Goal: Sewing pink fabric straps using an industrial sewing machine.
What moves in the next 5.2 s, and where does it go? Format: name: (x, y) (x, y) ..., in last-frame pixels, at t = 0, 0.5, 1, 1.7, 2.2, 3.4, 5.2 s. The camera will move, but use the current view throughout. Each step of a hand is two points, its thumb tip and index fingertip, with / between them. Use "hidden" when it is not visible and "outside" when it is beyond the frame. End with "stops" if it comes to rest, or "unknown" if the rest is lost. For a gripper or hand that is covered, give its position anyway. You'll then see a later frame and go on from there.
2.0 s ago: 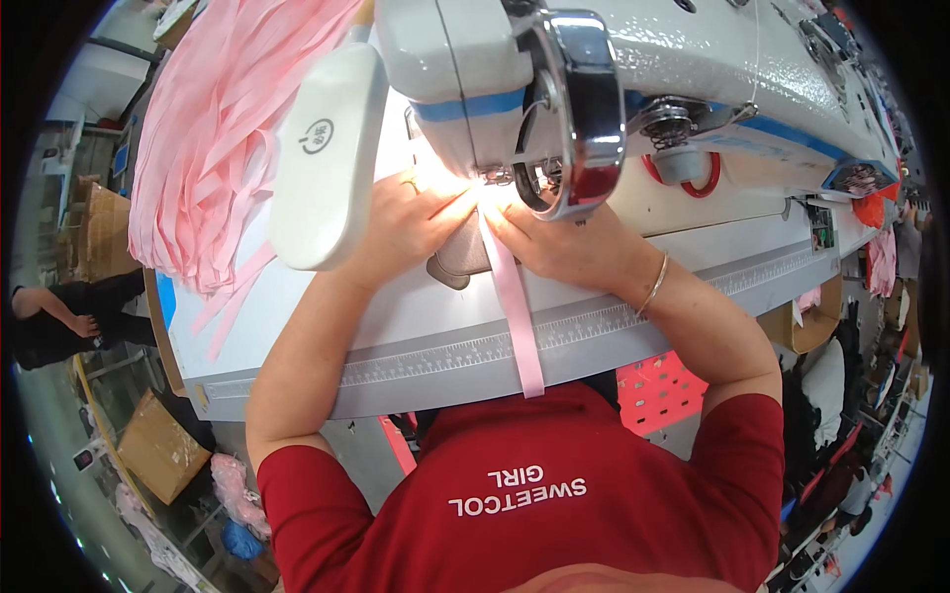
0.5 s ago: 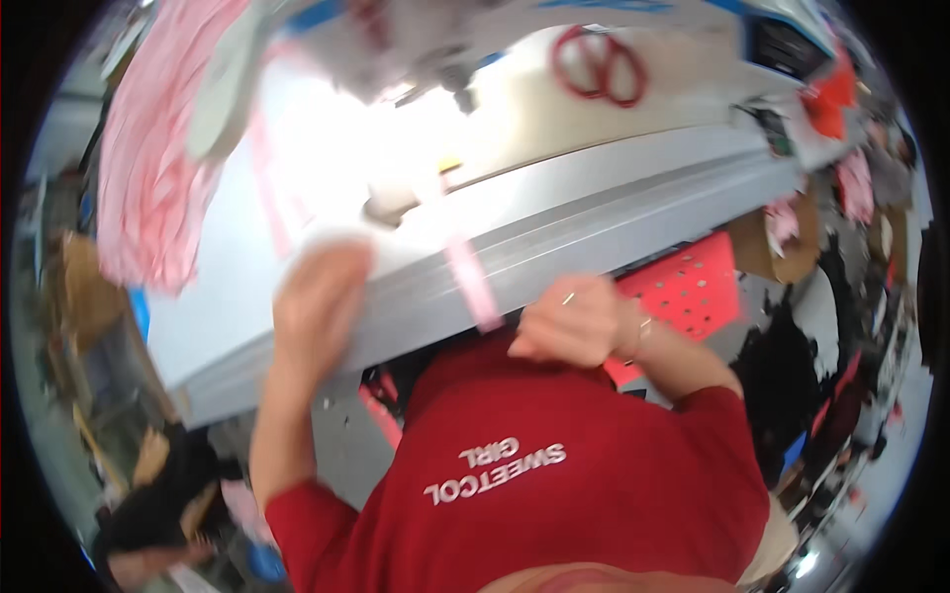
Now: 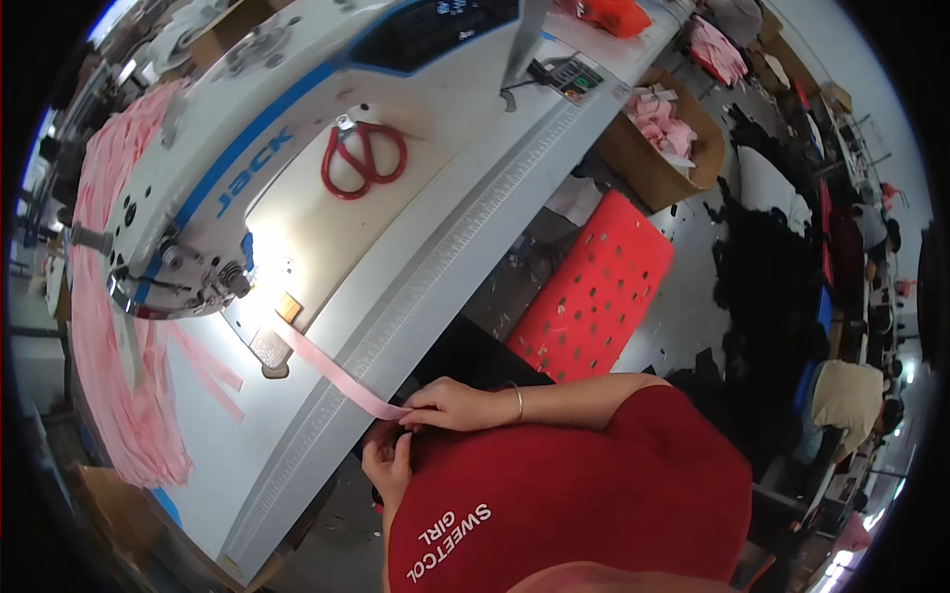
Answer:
pink fabric strap: (330, 369) (343, 371) (350, 365) (370, 381) (373, 385) (381, 399) (346, 384)
left hand: (403, 436)/(387, 420) (417, 430)/(409, 421) (419, 430)/(413, 429) (432, 434)/(427, 433) (436, 437)/(427, 436) (383, 419)/(409, 401) (285, 356)/(283, 339)
right hand: (407, 423)/(402, 419) (428, 425)/(425, 422) (434, 438)/(441, 439) (453, 448)/(453, 454) (468, 453)/(458, 452) (468, 454)/(460, 455) (461, 463)/(467, 455)

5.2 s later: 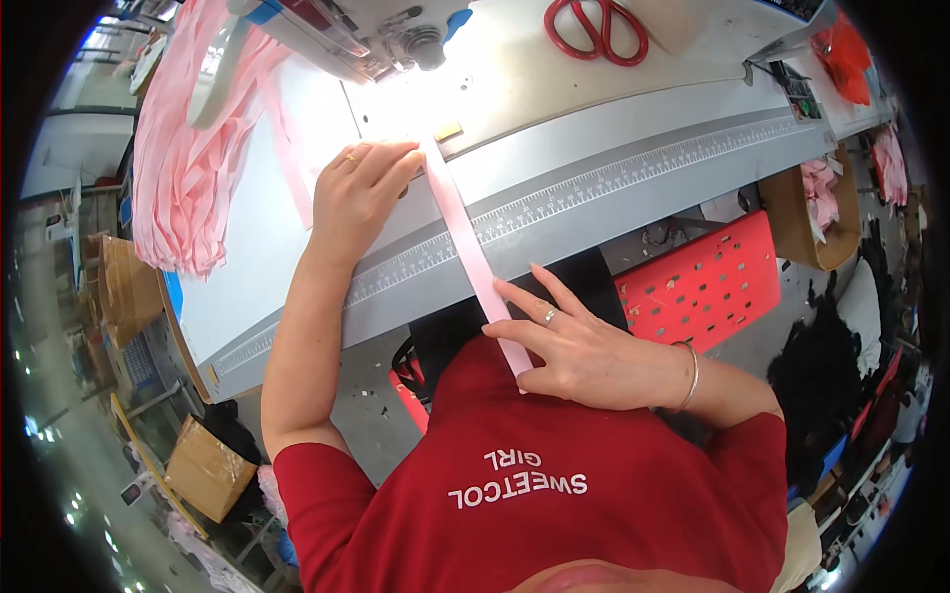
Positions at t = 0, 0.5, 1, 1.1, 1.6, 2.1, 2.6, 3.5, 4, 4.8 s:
pink fabric strap: (462, 237) (466, 239) (466, 239) (465, 239) (463, 231) (466, 215) (458, 202) (449, 178) (434, 140) (416, 118)
left hand: (406, 175)/(417, 156) (415, 199)/(436, 188) (414, 202)/(429, 189) unknown
right hand: (540, 383)/(551, 378) (543, 383)/(557, 376) (536, 385)/(543, 383) (537, 385)/(544, 382) (545, 383)/(555, 373) (556, 377)/(564, 368) (534, 345)/(537, 337) (478, 237)/(473, 229) (447, 168)/(450, 163) (453, 142)/(445, 133)

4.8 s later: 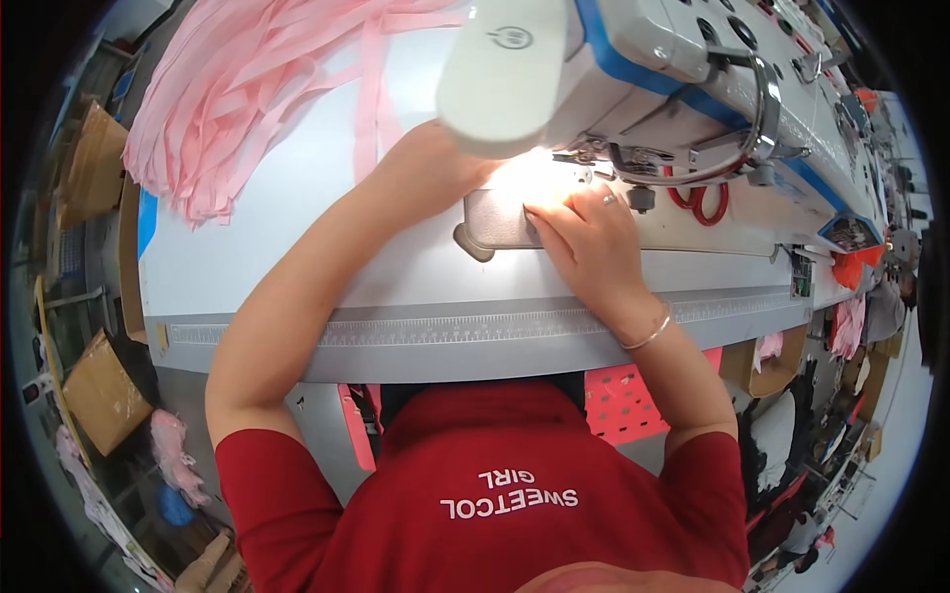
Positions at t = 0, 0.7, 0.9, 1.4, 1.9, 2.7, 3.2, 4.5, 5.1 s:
pink fabric strap: (512, 175) (475, 263) (473, 266) (463, 259) (457, 252) (486, 243) (503, 235) (535, 218) (514, 221)
left hand: (480, 170)/(492, 159) (472, 402)/(504, 394) (471, 389)/(483, 380) (454, 345)/(464, 334) (445, 294)/(455, 288) (493, 220)/(501, 212) (470, 116)/(463, 134) (478, 87)/(480, 91) (475, 92)/(475, 99)
right hand: (540, 220)/(537, 209) (515, 329)/(535, 268) (511, 333)/(526, 278) (491, 345)/(505, 288) (478, 335)/(485, 287) (512, 365)/(495, 352) (551, 364)/(548, 356) (579, 278)/(586, 259) (510, 195)/(514, 190)

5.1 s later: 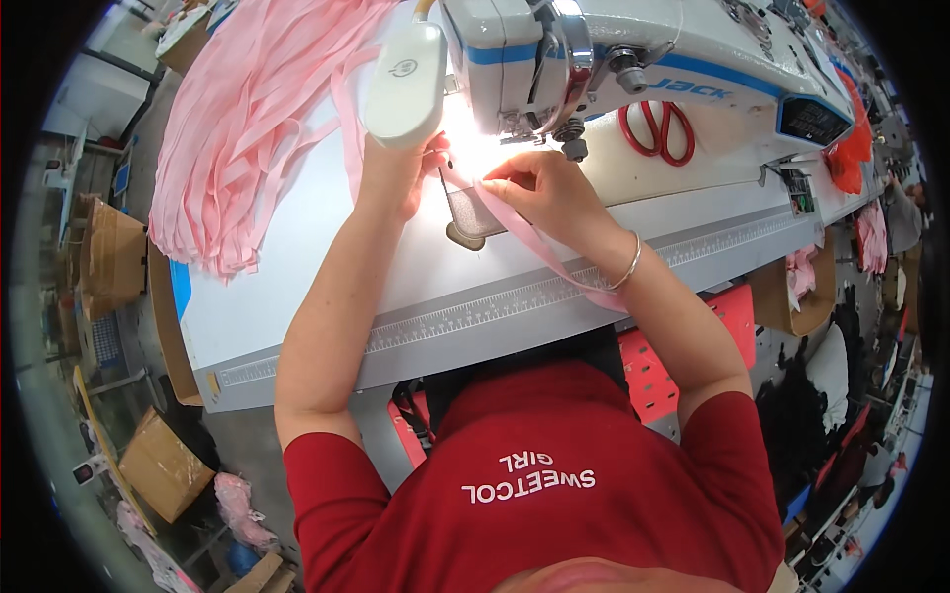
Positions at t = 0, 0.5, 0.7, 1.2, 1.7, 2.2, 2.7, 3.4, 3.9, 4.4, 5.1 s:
pink fabric strap: (502, 211) (492, 213) (503, 220) (503, 220) (501, 219) (511, 208) (456, 242) (448, 234) (441, 232) stops
left hand: (438, 110)/(440, 116) (476, 178)/(470, 188) (468, 182)/(465, 186) (461, 182)/(455, 181) (458, 182)/(450, 183) (463, 178)/(456, 177) (438, 174)/(433, 165) (431, 174)/(428, 166) (425, 171)/(422, 162) (422, 165)/(409, 137) (421, 159)/(422, 145)
right hand: (491, 189)/(496, 185) (495, 202)/(486, 196) (504, 198)/(506, 187) (492, 187)/(505, 167) (493, 182)/(510, 163) (492, 196)/(478, 194) (741, 147)/(762, 147) (754, 134)/(772, 141) (731, 123)/(766, 129) (744, 125)/(775, 128) (739, 118)/(776, 124)

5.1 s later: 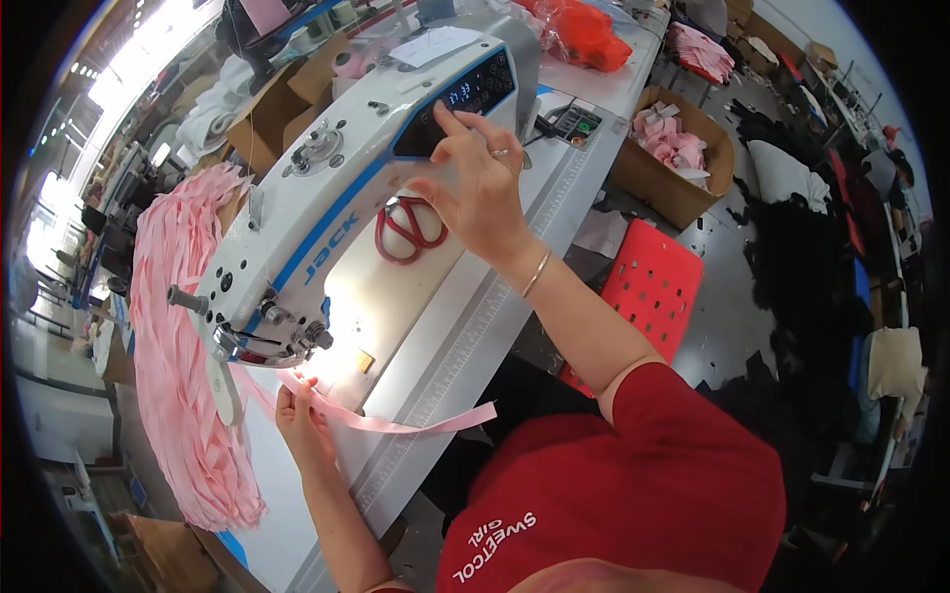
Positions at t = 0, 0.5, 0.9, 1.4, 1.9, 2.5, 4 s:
pink fabric strap: (349, 417) (348, 413) (349, 413) (355, 407) (366, 397) (367, 395) (375, 392)
left hand: (302, 383)/(298, 373) (295, 384)/(293, 373) (303, 390)/(302, 378) (300, 379)/(304, 373) (309, 371)/(308, 361) (308, 366)/(306, 346) (302, 364)/(301, 360)
right hand: (410, 185)/(438, 149) (409, 183)/(438, 156) (418, 185)/(438, 158) (422, 560)/(421, 566) (340, 380)/(349, 373) (341, 376)/(356, 380) (359, 382)/(367, 388)

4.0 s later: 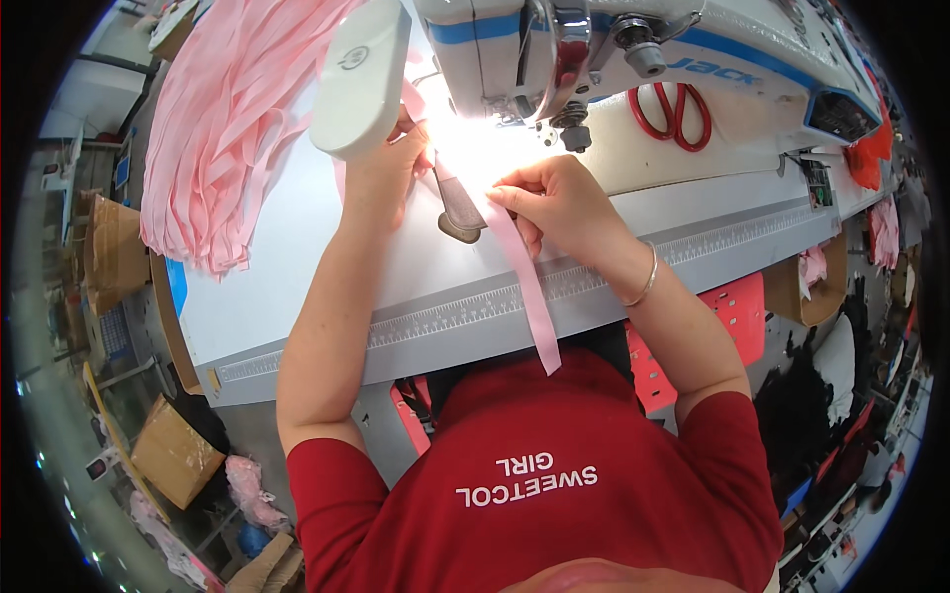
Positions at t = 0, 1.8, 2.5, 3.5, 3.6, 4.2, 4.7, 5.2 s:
left hand: (428, 123)/(430, 118) (624, 365)/(643, 344) (504, 263)/(512, 242) (499, 212)/(513, 183) stops
right hand: (494, 197)/(491, 208) (626, 373)/(621, 369) (612, 280)/(613, 277) unknown

